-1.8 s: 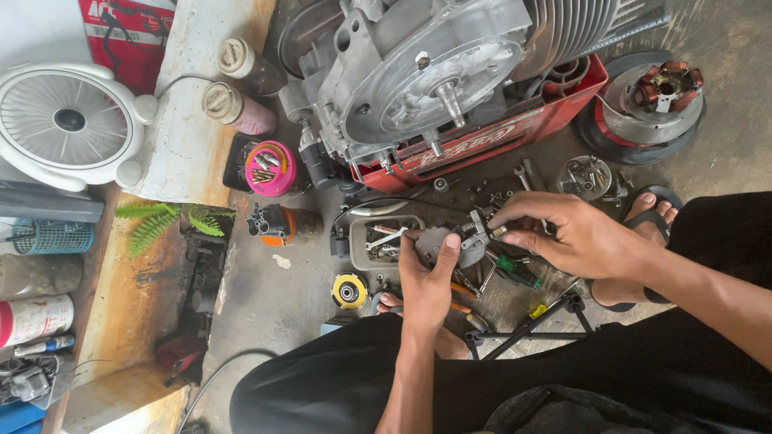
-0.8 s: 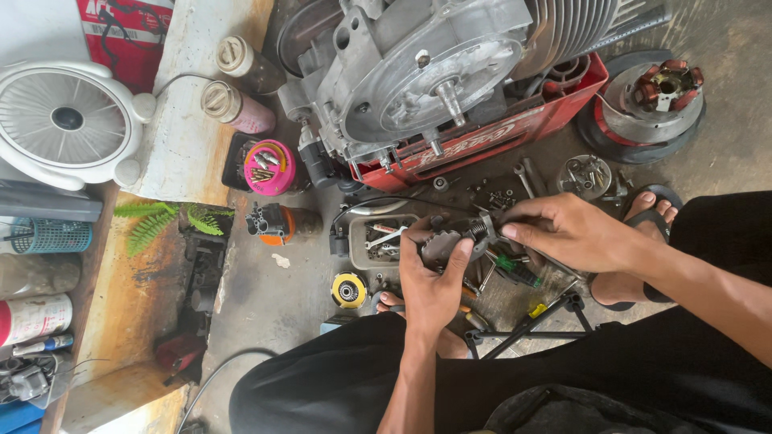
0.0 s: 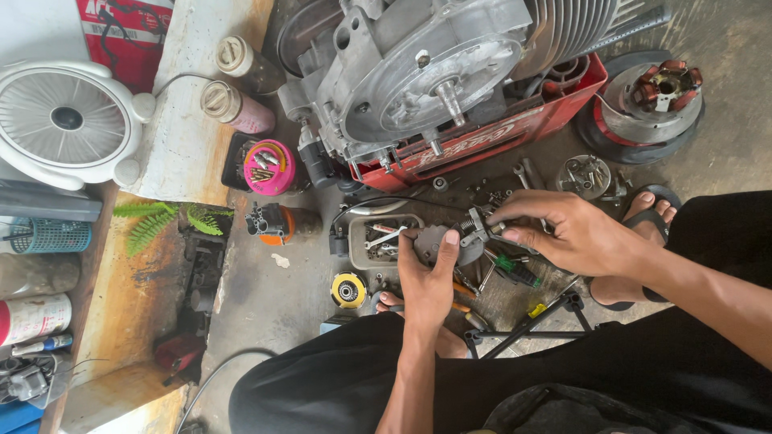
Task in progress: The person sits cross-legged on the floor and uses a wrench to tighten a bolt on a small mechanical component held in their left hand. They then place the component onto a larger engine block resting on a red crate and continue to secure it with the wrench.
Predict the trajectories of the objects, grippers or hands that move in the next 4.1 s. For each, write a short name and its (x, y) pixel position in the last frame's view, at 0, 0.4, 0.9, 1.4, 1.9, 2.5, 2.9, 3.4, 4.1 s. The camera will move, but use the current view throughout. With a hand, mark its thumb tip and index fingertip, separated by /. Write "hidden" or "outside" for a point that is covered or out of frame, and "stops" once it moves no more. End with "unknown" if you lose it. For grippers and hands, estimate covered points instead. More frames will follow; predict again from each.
left hand: (452, 226)/(437, 233) (451, 230)/(438, 236) (460, 240)/(432, 242) (451, 228)/(439, 234) (451, 225)/(442, 235) (457, 234)/(438, 239) (460, 234)/(436, 235) (454, 229)/(437, 233) (460, 235)/(439, 238)
right hand: (508, 229)/(480, 222) (506, 226)/(483, 224) (518, 219)/(504, 229) (509, 227)/(483, 222) (510, 229)/(484, 224) (511, 229)/(498, 241) (512, 215)/(498, 224) (506, 228)/(483, 224) (509, 227)/(490, 227)

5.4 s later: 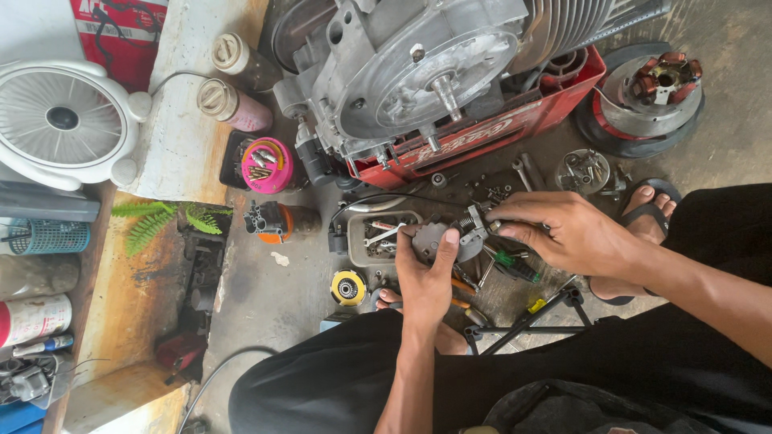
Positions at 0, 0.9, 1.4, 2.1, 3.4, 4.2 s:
left hand: (453, 230)/(438, 234) (460, 231)/(437, 234) (449, 225)/(438, 235) (452, 225)/(439, 235) (472, 241)/(434, 242) (486, 247)/(447, 250)
right hand: (504, 224)/(480, 220) (513, 218)/(492, 217) (507, 216)/(483, 214) (507, 221)/(486, 214) (503, 215)/(501, 223) (507, 219)/(505, 225)

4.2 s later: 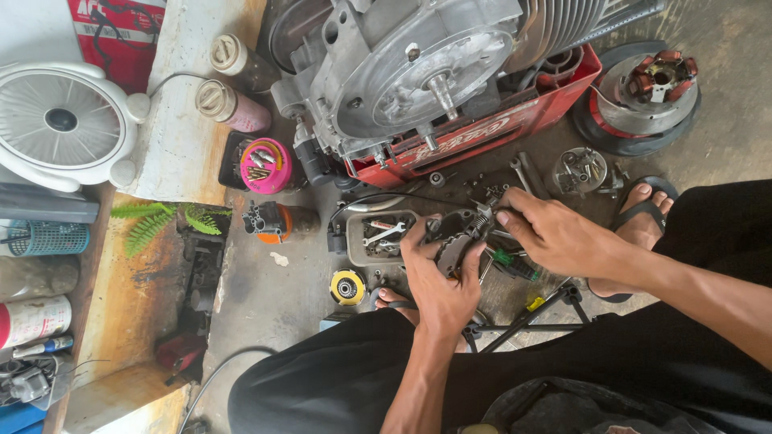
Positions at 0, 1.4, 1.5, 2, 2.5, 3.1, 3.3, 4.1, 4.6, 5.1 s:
left hand: (483, 243)/(445, 247) (473, 238)/(438, 240) (461, 236)/(421, 236) (392, 223)/(388, 230) (385, 225)/(385, 232) (391, 218)/(390, 221) (388, 221)/(390, 220) (367, 195)/(384, 189) (379, 184)/(382, 172) (378, 174)/(380, 165)
right hand: (504, 216)/(503, 222) (509, 202)/(501, 217) (513, 188)/(505, 199) (508, 223)/(505, 210) (505, 245)/(496, 235) (463, 212)/(456, 205) (465, 200)/(450, 205) (415, 204)/(418, 187) (411, 199)/(413, 183) (409, 183)/(411, 173)

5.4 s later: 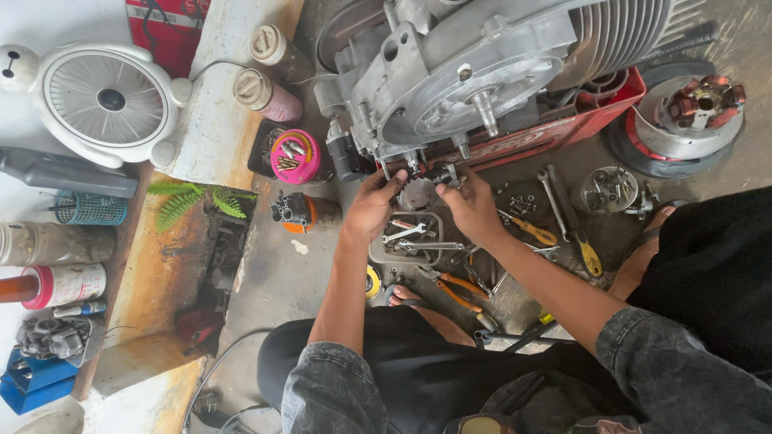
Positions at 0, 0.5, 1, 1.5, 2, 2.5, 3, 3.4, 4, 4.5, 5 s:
left hand: (411, 169)/(415, 164) (410, 169)/(416, 168) (411, 172)/(417, 169) (414, 184)/(419, 181) (436, 202)/(436, 194) (437, 205)/(436, 199) (415, 193)/(417, 183) (406, 180)/(411, 173) (404, 176)/(412, 176) (405, 175)/(411, 174) (407, 170)/(412, 173)
right hand: (437, 183)/(440, 176) (444, 179)/(446, 176) (447, 181)/(449, 183) (448, 179)/(447, 168) (463, 172)/(460, 177) (459, 180)/(458, 187) (455, 181)/(447, 168) (447, 179)/(443, 161) (444, 173)/(439, 157) (450, 175)/(445, 160) (447, 169)/(437, 155)

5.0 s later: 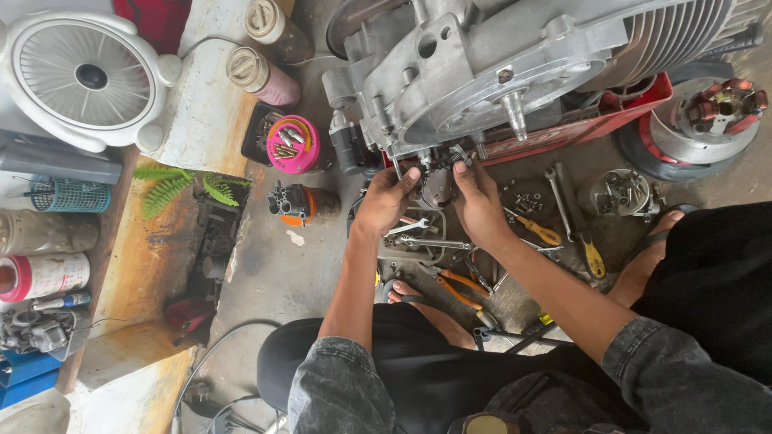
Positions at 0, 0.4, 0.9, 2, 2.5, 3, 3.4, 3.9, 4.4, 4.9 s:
right hand: (462, 171)/(450, 154) (461, 171)/(448, 156) (449, 188)/(454, 164) (448, 195)/(451, 168) (452, 188)/(455, 161) (454, 191)/(454, 171) (452, 189)/(449, 173) (456, 199)/(452, 179) (451, 197)/(449, 179) (451, 201)/(449, 186)

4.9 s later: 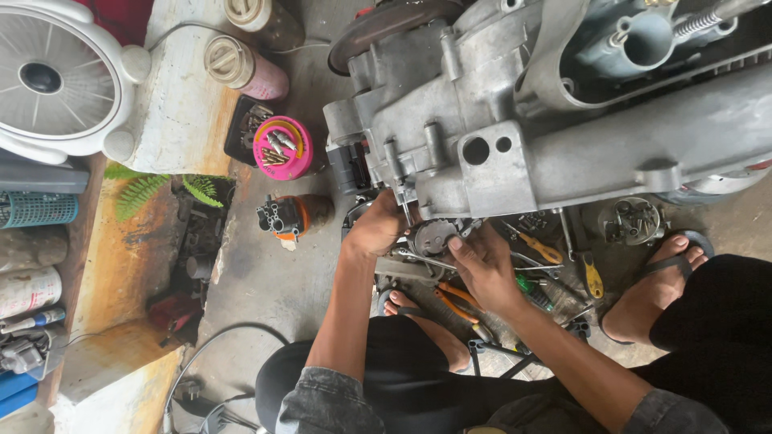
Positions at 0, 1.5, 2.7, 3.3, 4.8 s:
left hand: (440, 212)/(440, 207) (427, 205)/(430, 210) (390, 235)/(421, 233) (395, 233)/(422, 226) (451, 270)/(377, 184)
right hand: (460, 244)/(458, 224) (460, 231)/(447, 218) (458, 230)/(451, 214) (460, 228)/(455, 204) (456, 220)/(445, 220)

